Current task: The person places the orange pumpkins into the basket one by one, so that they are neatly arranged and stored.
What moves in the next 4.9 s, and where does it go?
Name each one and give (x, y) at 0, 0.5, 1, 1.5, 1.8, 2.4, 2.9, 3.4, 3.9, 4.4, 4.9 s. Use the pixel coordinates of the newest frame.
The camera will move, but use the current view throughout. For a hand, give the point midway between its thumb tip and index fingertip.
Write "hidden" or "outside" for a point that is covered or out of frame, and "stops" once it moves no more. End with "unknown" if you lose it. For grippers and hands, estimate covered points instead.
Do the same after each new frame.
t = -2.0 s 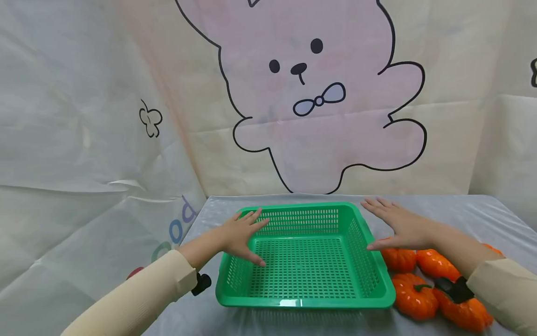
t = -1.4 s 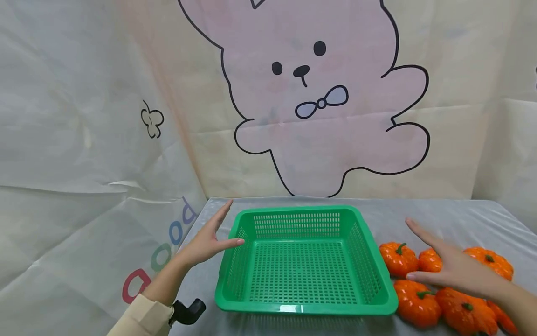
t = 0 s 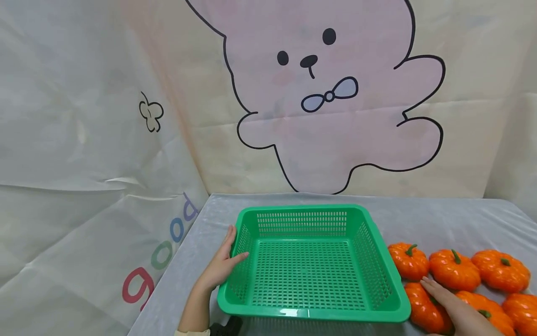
small orange pumpkin: hidden (427, 307) (425, 283) (377, 240) (341, 232) (293, 231) (280, 237) (276, 246) stops

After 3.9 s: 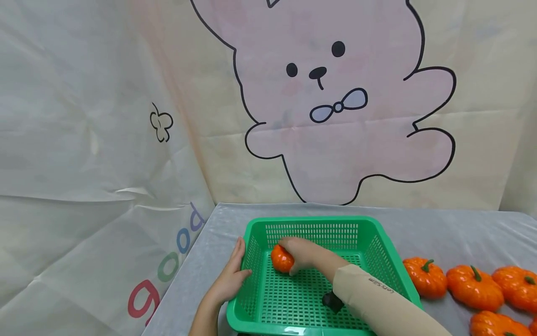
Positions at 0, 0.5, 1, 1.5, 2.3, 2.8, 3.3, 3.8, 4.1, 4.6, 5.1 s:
right hand: (287, 262) (286, 260) (293, 247) (319, 232) (385, 226) (411, 236) (427, 258) (430, 272) (426, 273) stops

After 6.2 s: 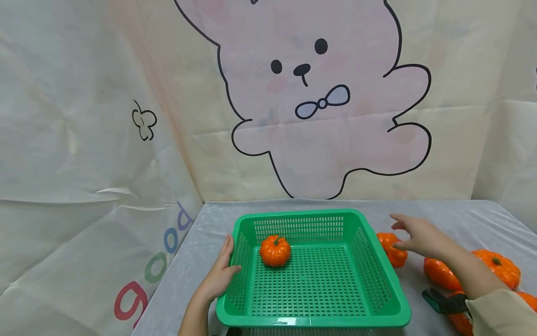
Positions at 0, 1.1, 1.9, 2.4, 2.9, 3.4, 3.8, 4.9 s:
small orange pumpkin: (389, 250) (389, 245) (394, 223) (363, 216) (326, 225) (307, 240) (305, 249) (305, 252)
right hand: (395, 236) (393, 248) (399, 224) (367, 219) (331, 226) (312, 242) (311, 252) (311, 253)

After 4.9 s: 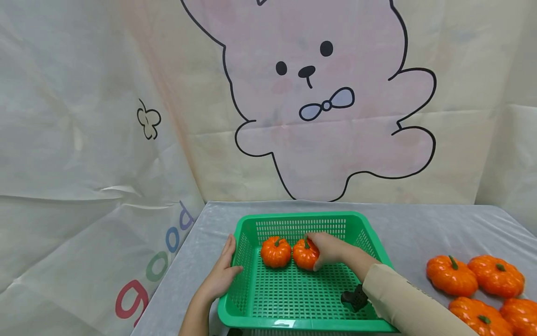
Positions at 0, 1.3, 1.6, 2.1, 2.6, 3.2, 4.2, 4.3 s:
right hand: (313, 255) (318, 245) (321, 241) (337, 231) (360, 228) (400, 246) (445, 293) (447, 298)

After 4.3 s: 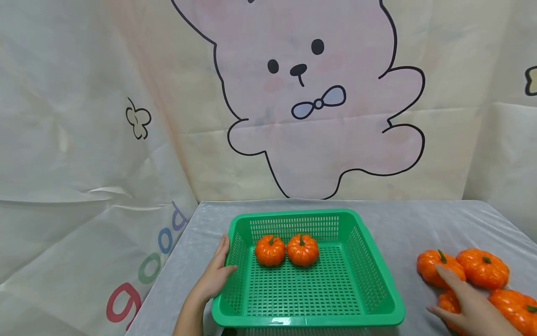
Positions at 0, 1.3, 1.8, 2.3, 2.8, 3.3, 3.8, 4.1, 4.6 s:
small orange pumpkin: (452, 309) hidden hidden hidden (424, 263) (393, 246) (370, 239) (365, 234) (341, 229)

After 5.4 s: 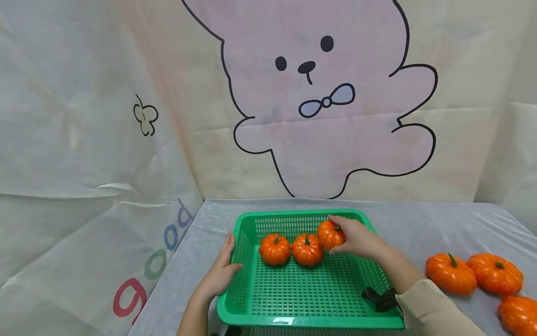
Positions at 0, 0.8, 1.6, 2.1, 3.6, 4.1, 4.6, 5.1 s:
small orange pumpkin: (332, 236) (338, 243) (338, 250) stops
right hand: (333, 236) (339, 243) (339, 252) (338, 253) (343, 229) (362, 221) (397, 227) (432, 244)

